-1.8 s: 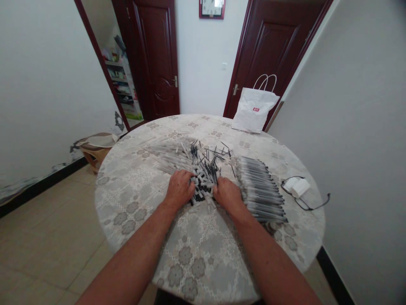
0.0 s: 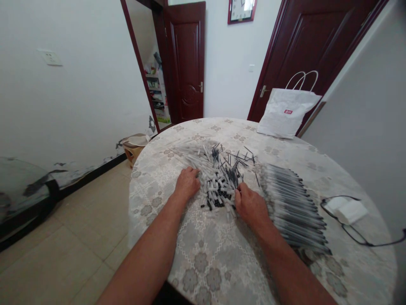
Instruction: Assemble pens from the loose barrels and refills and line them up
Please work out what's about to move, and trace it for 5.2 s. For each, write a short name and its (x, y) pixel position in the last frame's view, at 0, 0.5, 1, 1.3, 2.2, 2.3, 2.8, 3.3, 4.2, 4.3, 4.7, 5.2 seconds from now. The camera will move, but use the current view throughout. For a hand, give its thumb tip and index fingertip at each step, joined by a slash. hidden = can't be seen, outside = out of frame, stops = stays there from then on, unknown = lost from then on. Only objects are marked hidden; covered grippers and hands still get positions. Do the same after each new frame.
translucent pen barrel: hidden hidden hidden hidden hidden hidden hidden (196, 168) (201, 170) (201, 170) (202, 170) (208, 176)
black ink refill: (242, 180) (242, 181) (242, 180) (242, 181) (243, 181) (243, 181) (242, 181) (242, 179) (227, 182) (227, 181) (227, 180) (223, 181)
bunch of translucent pen barrels: (194, 164) (192, 166) (195, 163) (201, 169) (217, 179) (217, 180) (214, 186) (209, 194) stops
left hand: (196, 179)/(200, 172) (196, 172)/(191, 164) (201, 167)/(192, 161) (204, 172)/(196, 167) (215, 184)/(218, 179) (216, 185)/(220, 182) (212, 181)/(215, 177) (197, 166)/(197, 168) (207, 170)/(207, 171) (207, 170)/(206, 171) (207, 169)/(206, 171) (216, 177)/(214, 176)
right hand: (237, 192)/(239, 193) (237, 193)/(239, 193) (236, 193)/(238, 194) (234, 194)/(236, 195) (235, 193)/(236, 195) (235, 193)/(237, 195) (236, 193)/(237, 195) (238, 190)/(239, 190) (237, 189)/(235, 188) (238, 189)/(236, 187) (239, 188)/(238, 187) (234, 190)/(228, 186)

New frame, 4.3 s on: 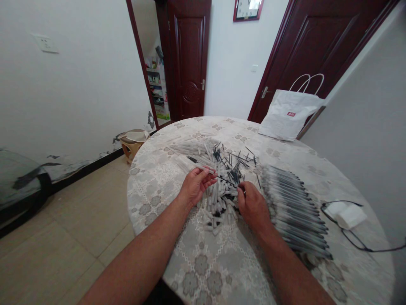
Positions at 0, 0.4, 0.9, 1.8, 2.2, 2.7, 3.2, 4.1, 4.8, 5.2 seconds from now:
translucent pen barrel: (204, 169) (205, 169) (210, 176) (207, 173) (209, 174) (211, 174) (214, 176) (215, 178) stops
small black pen tip: hidden hidden hidden hidden (241, 204) (237, 208) (237, 184) (229, 187) stops
left hand: (211, 170)/(209, 171) (210, 169)/(209, 170) (219, 177)/(217, 176) (210, 170)/(210, 172) (213, 171)/(213, 174) (217, 175)/(216, 174) (221, 179)/(219, 176) (224, 182)/(224, 180) (226, 185)/(225, 183) (226, 187)/(225, 185)
right hand: (241, 190)/(238, 188) (242, 189)/(240, 188) (238, 191)/(231, 187) (242, 192)/(239, 190) (243, 207)/(241, 207) (240, 210)/(239, 210) (238, 187)/(237, 186) (231, 189)/(232, 187) (233, 191)/(231, 188) (233, 190)/(230, 191)

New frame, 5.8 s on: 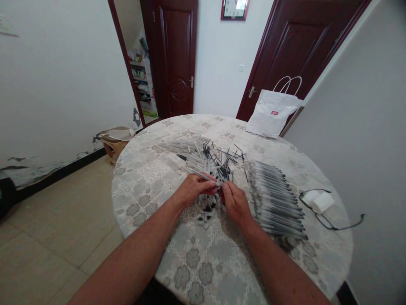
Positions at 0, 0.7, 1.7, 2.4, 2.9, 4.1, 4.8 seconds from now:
left hand: (216, 183)/(215, 182) (215, 182)/(215, 181) (216, 183)/(215, 183) (201, 167)/(200, 167) (189, 206)/(192, 195) (188, 168)/(191, 168) (190, 171)/(192, 173)
right hand: (224, 185)/(222, 196) (221, 187)/(221, 186) (222, 186)/(220, 196) (224, 186)/(221, 189) stops

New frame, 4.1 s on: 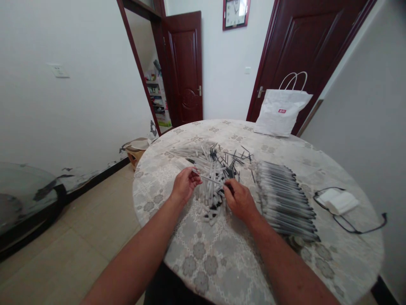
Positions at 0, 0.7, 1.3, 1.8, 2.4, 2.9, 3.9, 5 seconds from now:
translucent pen barrel: (211, 180) (211, 181) (211, 180) (210, 180) (212, 181) (211, 182) (280, 169) hidden
left hand: (193, 169)/(196, 169) (195, 172)/(197, 173) (195, 173)/(199, 173) (196, 173)/(198, 174) (198, 174)/(201, 174) (199, 174)/(202, 176) (203, 180)/(204, 179) (204, 185)/(204, 184)
right hand: (226, 188)/(224, 188) (225, 188)/(223, 188) (225, 188)/(223, 187) (223, 189)/(220, 188) (223, 186)/(225, 189) (224, 187)/(228, 191) (279, 171)/(278, 171) (235, 190)/(233, 190)

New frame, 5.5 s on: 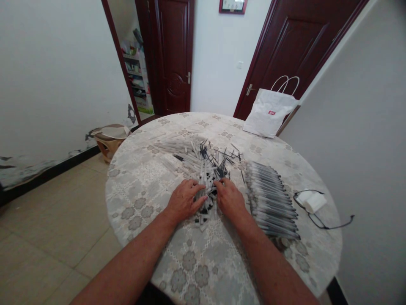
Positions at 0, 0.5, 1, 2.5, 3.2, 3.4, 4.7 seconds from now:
black ink refill: hidden hidden hidden (217, 182) (212, 181) (207, 182) hidden
left hand: (206, 197)/(207, 188) (202, 192)/(203, 188) (200, 194)/(202, 186) (192, 177)/(188, 175) (192, 177)/(189, 177) (193, 178)/(189, 176) (189, 174)/(187, 177)
right hand: (220, 191)/(214, 183) (218, 189)/(215, 186) (222, 189)/(219, 190) (235, 181)/(232, 180) (230, 185)/(226, 182) (225, 189)/(220, 184) (232, 192)/(230, 191)

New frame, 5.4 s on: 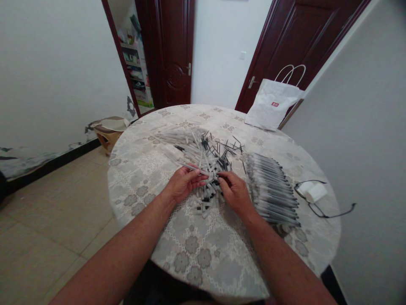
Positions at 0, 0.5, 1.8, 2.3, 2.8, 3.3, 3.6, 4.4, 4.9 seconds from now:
left hand: (201, 171)/(198, 170) (203, 173)/(200, 171) (206, 176)/(202, 174) stops
right hand: (220, 179)/(217, 175) (214, 180)/(215, 177) (214, 183)/(214, 179) (213, 183)/(215, 178) (217, 180)/(215, 189) (216, 181)/(214, 187) (215, 183)/(214, 182) (216, 182)/(215, 188) (217, 182)/(216, 189)

